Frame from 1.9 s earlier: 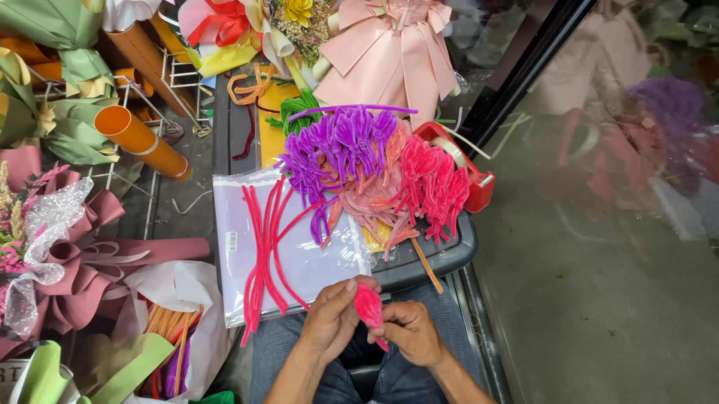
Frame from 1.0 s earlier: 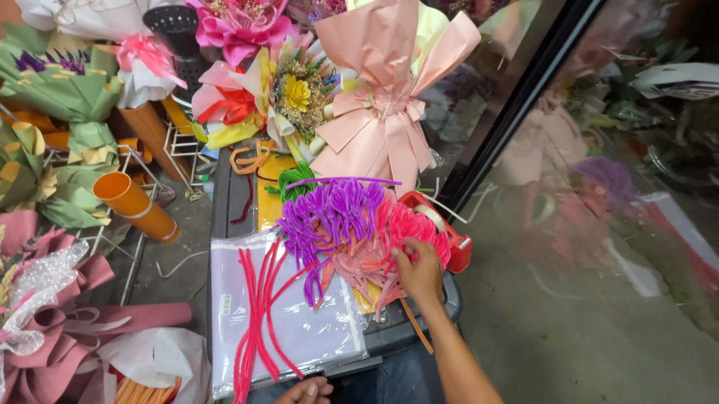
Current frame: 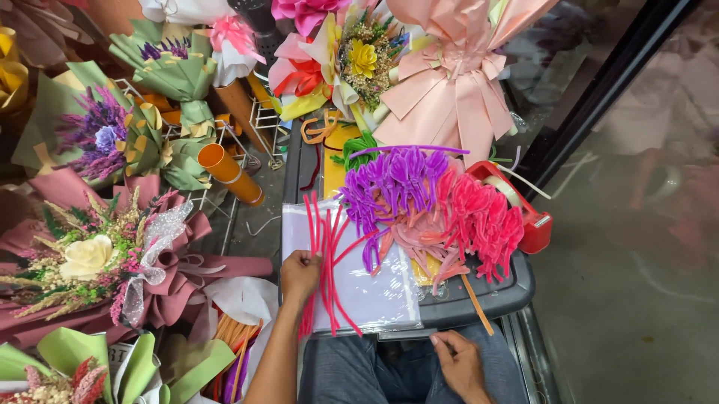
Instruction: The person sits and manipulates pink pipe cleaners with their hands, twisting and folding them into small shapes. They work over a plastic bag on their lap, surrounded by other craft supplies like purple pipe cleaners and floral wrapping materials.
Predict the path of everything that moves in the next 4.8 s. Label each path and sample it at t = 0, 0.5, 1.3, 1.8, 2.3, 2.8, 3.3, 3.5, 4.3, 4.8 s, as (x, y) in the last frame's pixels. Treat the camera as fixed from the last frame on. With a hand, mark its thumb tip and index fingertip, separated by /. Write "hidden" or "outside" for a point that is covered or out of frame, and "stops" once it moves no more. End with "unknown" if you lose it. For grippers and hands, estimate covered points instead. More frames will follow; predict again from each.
bunch of pink pipe cleaners: (311, 267) (378, 275) (413, 329) (412, 333) (404, 341) (398, 338) (398, 342) (395, 341) (405, 346) (404, 352)
left hand: (317, 253)/(315, 263) (364, 305)/(360, 307) (388, 371)/(385, 370) (387, 372)/(383, 373) (389, 359)/(395, 346) (383, 348)/(386, 353) (390, 346)/(384, 357) (383, 344)/(380, 362) (398, 333)/(407, 337) (402, 332)/(405, 353)
right hand: (434, 338)/(430, 339) (433, 328)/(425, 318) (436, 299)/(415, 296) (431, 302)/(414, 295) (442, 294)/(427, 295) (406, 340)/(407, 314) (396, 345)/(411, 356) (402, 344)/(405, 350) (405, 324)/(402, 325) (406, 322)/(404, 327)

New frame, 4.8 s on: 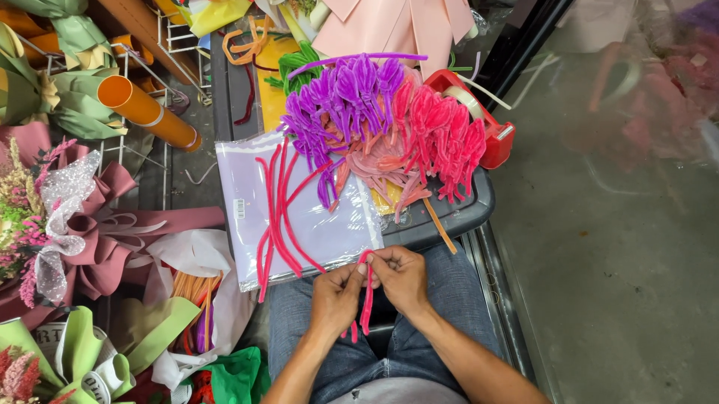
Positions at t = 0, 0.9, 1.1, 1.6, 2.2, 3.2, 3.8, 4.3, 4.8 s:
bunch of pink pipe cleaners: (367, 287) (371, 292) (370, 289) (356, 264) (353, 272) (354, 291) (351, 299) (360, 296) (341, 284)
left hand: (365, 265)/(370, 285) (368, 270)/(372, 286) (364, 265)/(374, 271) (357, 256)/(363, 269) (339, 249)/(352, 253) (351, 250)/(369, 256) (359, 261)/(361, 261) (352, 260)/(355, 261) (325, 238)/(337, 244)
right hand: (368, 255)/(367, 260) (368, 257)/(362, 261) (372, 258)/(357, 250) (362, 273)/(361, 282) (354, 279)/(351, 295) (351, 277)/(343, 270) (359, 271)/(358, 244) (360, 266)/(359, 262) (390, 261)/(381, 253)

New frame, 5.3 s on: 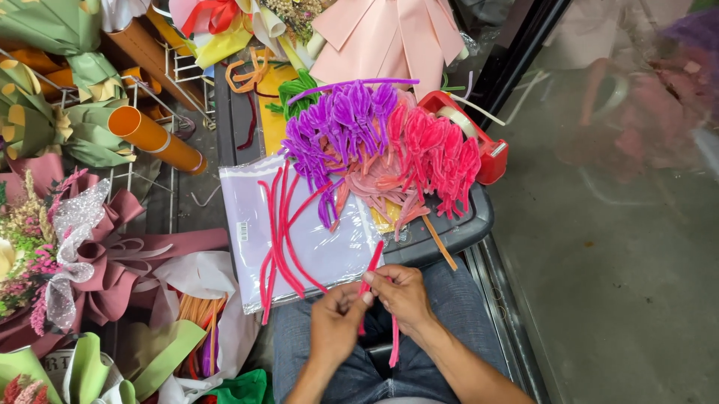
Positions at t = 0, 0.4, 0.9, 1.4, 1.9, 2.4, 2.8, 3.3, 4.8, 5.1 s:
bunch of pink pipe cleaners: (368, 283) (371, 295) (372, 290) (369, 292) (377, 294) (375, 303) (363, 293) (363, 295) (357, 279) (360, 294)
left hand: (370, 296)/(369, 288) (371, 322)/(363, 342) (373, 298)/(378, 291) (361, 296)/(358, 302) (368, 291)/(377, 293) (373, 290)/(385, 301) (362, 283)/(371, 279) (360, 286)/(368, 281) (357, 274)/(361, 268) (349, 271)/(365, 272)
right hand: (365, 275)/(365, 281) (367, 282)/(371, 289) (368, 274)/(369, 284) (374, 294)/(372, 287) (373, 277)/(372, 281) (370, 277)/(370, 280) (371, 282)/(362, 277) (361, 293)/(359, 305) (361, 293)/(354, 302) (362, 299)/(365, 320)

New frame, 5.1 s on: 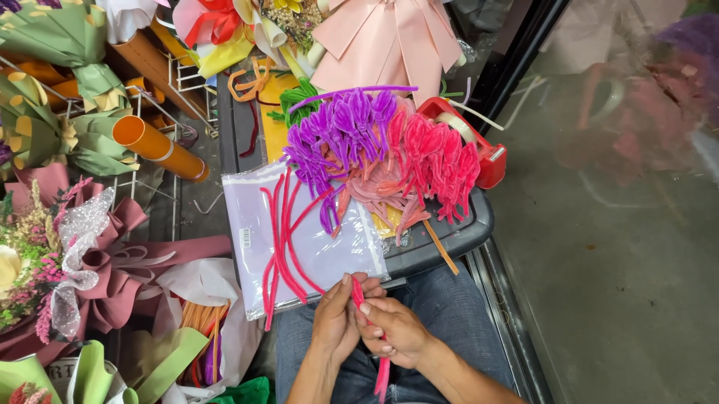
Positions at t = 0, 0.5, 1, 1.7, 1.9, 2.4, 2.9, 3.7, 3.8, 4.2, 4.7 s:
bunch of pink pipe cleaners: (359, 299) (338, 293) (381, 303) (361, 310) (360, 305) (366, 310) (359, 302) (356, 310) (356, 310) (346, 301) (377, 317)
left hand: (349, 276)/(365, 277) (319, 262)/(338, 267) (379, 312)/(387, 320) (363, 313)/(365, 321) (367, 305)/(368, 318) (369, 299)/(373, 304) (362, 291)/(365, 303) (353, 286)/(368, 292) (352, 287)/(363, 293) (336, 273)/(345, 278) (288, 241)/(282, 251)
right hand: (362, 304)/(365, 324) (371, 286)/(366, 303) (387, 253)/(380, 253) (374, 309)/(399, 319) (373, 304)/(379, 307) (366, 289)/(368, 293) (369, 305)/(360, 284) (361, 305)/(364, 327) (360, 307)/(365, 329) (355, 309)/(350, 310) (369, 315)/(362, 313)

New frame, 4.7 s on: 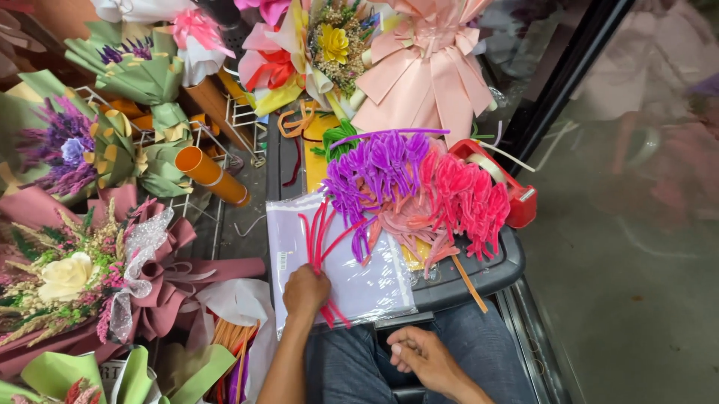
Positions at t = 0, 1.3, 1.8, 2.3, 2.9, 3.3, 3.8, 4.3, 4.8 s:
bunch of pink pipe cleaners: (402, 350) (380, 327) (378, 324) (374, 298) (391, 316) (393, 317) (392, 325) (388, 337) (401, 342)
long pink pipe cleaner: (318, 275) (422, 332) (420, 336) (394, 350) (398, 338) (399, 316) (400, 317) (398, 324) (417, 320)
left hand: (321, 267)/(315, 277) (386, 329)/(382, 326) (384, 324)/(382, 327) (376, 300)/(379, 293) (387, 316)/(393, 307) (391, 323)/(395, 315) (386, 330)/(396, 322) (386, 337)/(380, 354) (382, 325)/(397, 332)
right hand: (395, 347)/(388, 345) (391, 330)/(393, 325) (391, 328)/(389, 325) (397, 340)/(379, 342) (390, 334)/(383, 321) (398, 313)/(392, 320) (404, 314)/(399, 315) (393, 323)/(389, 323) (411, 315)/(409, 317)

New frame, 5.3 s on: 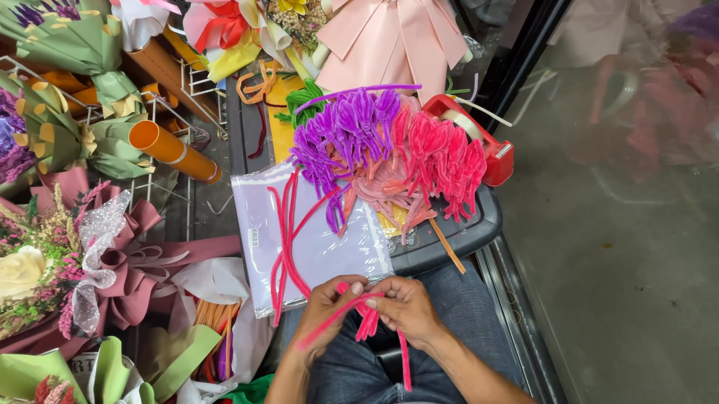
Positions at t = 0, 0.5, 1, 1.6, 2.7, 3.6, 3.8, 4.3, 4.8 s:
bunch of pink pipe cleaners: (366, 319) (366, 319) (392, 295) (362, 301) (368, 304) (369, 317) (368, 322) (363, 329) (355, 316)
long pink pipe cleaner: (377, 295) (382, 296) (405, 276) (370, 288) (374, 284) (372, 294) (371, 296) (370, 303) (369, 309)
left hand: (360, 284)/(368, 281) (359, 287)/(367, 286) (313, 271)/(315, 269) (355, 283)/(350, 279) (363, 294)/(370, 286) (368, 296)/(378, 303) (372, 298)/(356, 323) (371, 302)/(375, 317) (364, 309)/(374, 310)
right hand: (366, 300)/(368, 299) (370, 302)/(374, 299) (396, 276)/(398, 277) (367, 284)/(368, 289) (375, 288)/(372, 279) (372, 295)/(372, 293) (370, 297)/(374, 299) (379, 303)/(364, 302) (423, 272)/(424, 270)

